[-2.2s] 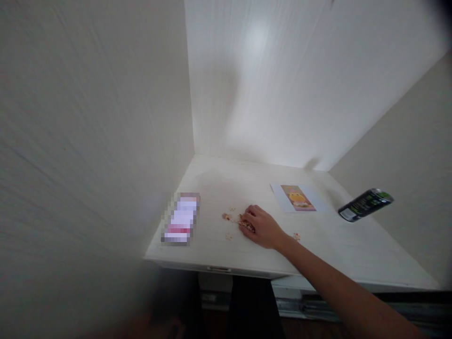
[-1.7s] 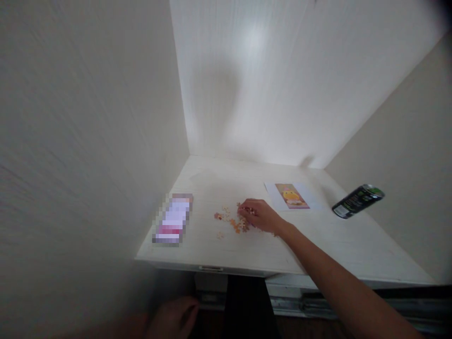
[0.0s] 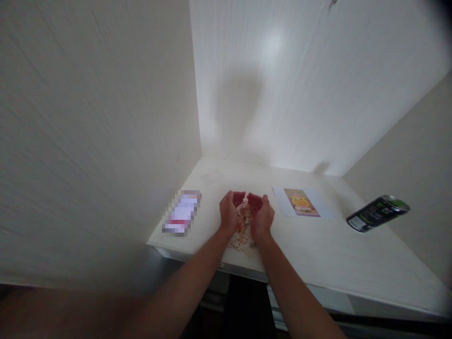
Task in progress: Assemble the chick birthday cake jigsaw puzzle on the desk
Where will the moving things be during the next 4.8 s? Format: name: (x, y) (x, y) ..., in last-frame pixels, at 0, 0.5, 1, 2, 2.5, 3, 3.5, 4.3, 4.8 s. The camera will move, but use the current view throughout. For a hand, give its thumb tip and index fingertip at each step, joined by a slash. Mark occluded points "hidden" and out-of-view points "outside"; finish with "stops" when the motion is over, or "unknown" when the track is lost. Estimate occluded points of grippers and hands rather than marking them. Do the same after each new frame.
pile of colorful jigsaw puzzle pieces: (244, 224) (240, 223) (237, 216) (242, 218) (242, 218) (250, 220) (252, 222) (244, 229) (245, 226)
left hand: (230, 192)/(243, 196) (245, 190)/(252, 195) (229, 188)/(238, 191) (239, 214)/(242, 204) (240, 223)/(243, 208) (246, 230)/(249, 211) (247, 237)/(248, 214) (242, 215)/(244, 210) (234, 203)/(233, 202)
right hand: (265, 196)/(251, 197) (230, 240)/(245, 202) (236, 222)/(235, 207) (239, 236)/(241, 211) (247, 234)/(249, 212) (249, 237)/(253, 212) (255, 249)/(259, 220) (244, 214)/(242, 214) (238, 202)/(238, 201)

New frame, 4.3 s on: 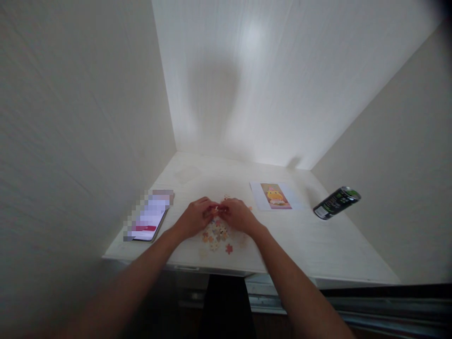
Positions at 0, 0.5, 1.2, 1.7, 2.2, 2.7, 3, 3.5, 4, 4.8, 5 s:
left hand: (218, 214)/(221, 208) (209, 202)/(209, 200) (199, 204)/(201, 201) (200, 216)/(202, 212) (198, 215)/(202, 210) (194, 216)/(198, 206) (207, 218)/(208, 212) (214, 215)/(217, 214) (203, 195)/(205, 196) (204, 207)/(205, 209) (202, 206)/(202, 208)
right hand: (220, 212)/(219, 212) (214, 201)/(213, 199) (225, 204)/(221, 201) (226, 210)/(223, 208) (230, 209)/(229, 210) (223, 213)/(218, 211) (223, 209)/(218, 208) (235, 205)/(233, 204) (232, 198)/(229, 200) (233, 197)/(228, 194) (233, 196)/(228, 196)

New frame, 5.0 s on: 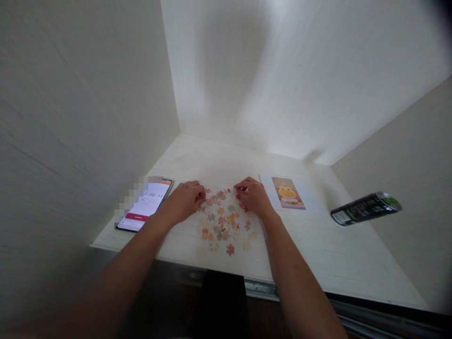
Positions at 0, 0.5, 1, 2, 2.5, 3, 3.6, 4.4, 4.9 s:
pile of colorful jigsaw puzzle pieces: (224, 222) (223, 222) (224, 222) (224, 222) (225, 222) (219, 218) (216, 215) (218, 216) (218, 220)
left hand: (203, 199)/(203, 201) (207, 208)/(207, 208) (211, 210)/(212, 211) (202, 211)/(204, 212) (206, 223)/(207, 225) (195, 224)/(197, 225) (189, 229)/(188, 230) (198, 254)/(203, 244) (198, 245)/(205, 245)
right hand: (239, 190)/(233, 189) (239, 214)/(237, 212) (242, 211)/(240, 212) (251, 221)/(250, 219) (255, 213)/(250, 215) (216, 229)/(211, 224) (214, 229)/(209, 231) (216, 251)/(211, 254) (223, 268)/(216, 268)

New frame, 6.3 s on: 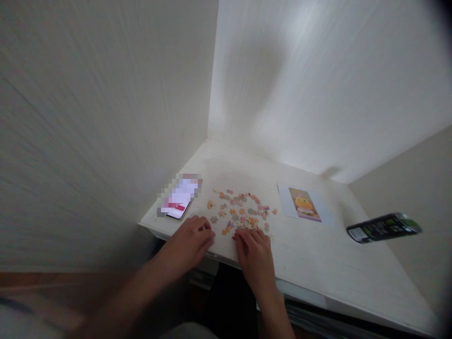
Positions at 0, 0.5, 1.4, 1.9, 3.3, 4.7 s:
pile of colorful jigsaw puzzle pieces: (240, 214) (239, 212) (241, 210) (245, 213) (241, 218) (250, 218)
left hand: (212, 241)/(215, 241) (217, 232)/(219, 234) (235, 226)/(238, 224) (233, 223)/(235, 226) (216, 198)/(219, 200) (237, 213)/(240, 212)
right hand: (240, 238)/(236, 234) (239, 226)/(235, 223) (240, 225)/(237, 220) (241, 230)/(240, 226) (254, 236)/(256, 231) (263, 237)/(259, 228)

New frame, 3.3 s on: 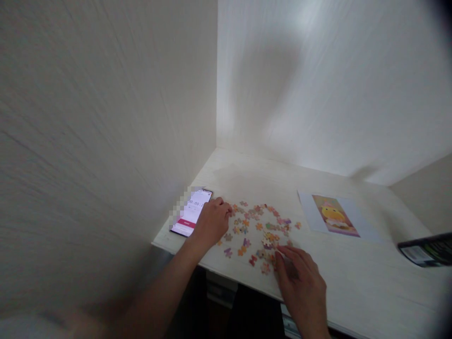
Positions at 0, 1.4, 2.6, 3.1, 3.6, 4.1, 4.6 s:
pile of colorful jigsaw puzzle pieces: (258, 235) (269, 236) (269, 237) (258, 228) (256, 230) (253, 234) (253, 236)
left hand: (229, 212)/(233, 214) (254, 230)/(257, 228) (265, 237)/(264, 238) (294, 269)/(293, 272) (300, 269)/(299, 269) (236, 274)/(242, 274) (237, 274)/(243, 273)
right hand: (276, 258)/(278, 251) (287, 259)/(282, 248) (306, 268)/(298, 259) (313, 261)/(305, 254) (302, 240)/(294, 234) (269, 231)/(267, 234) (276, 229)/(267, 226)

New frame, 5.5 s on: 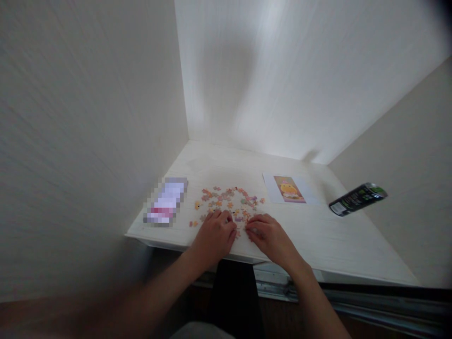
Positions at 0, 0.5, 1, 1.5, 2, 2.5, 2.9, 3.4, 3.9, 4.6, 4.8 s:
pile of colorful jigsaw puzzle pieces: (229, 207) (233, 208) (234, 210) (233, 208) (232, 207) (231, 207) (231, 211) (235, 215) stops
left hand: (236, 231)/(236, 231) (238, 225)/(236, 227) (234, 224)/(235, 224) (224, 222)/(229, 220) (220, 248)/(224, 223) (228, 234)/(228, 209) (232, 226)/(231, 203) (230, 228)/(230, 204) (224, 214)/(221, 196) (219, 193)/(221, 193) (221, 194)/(222, 195)
right hand: (249, 231)/(245, 231) (246, 209)/(242, 206) (248, 205)/(244, 204) (241, 229)/(237, 227) (229, 256)/(231, 231) (238, 231)/(239, 211) (238, 217)/(234, 205) (237, 198)/(229, 191) (244, 191)/(237, 188) (248, 195)/(246, 195) (246, 196)/(242, 196)

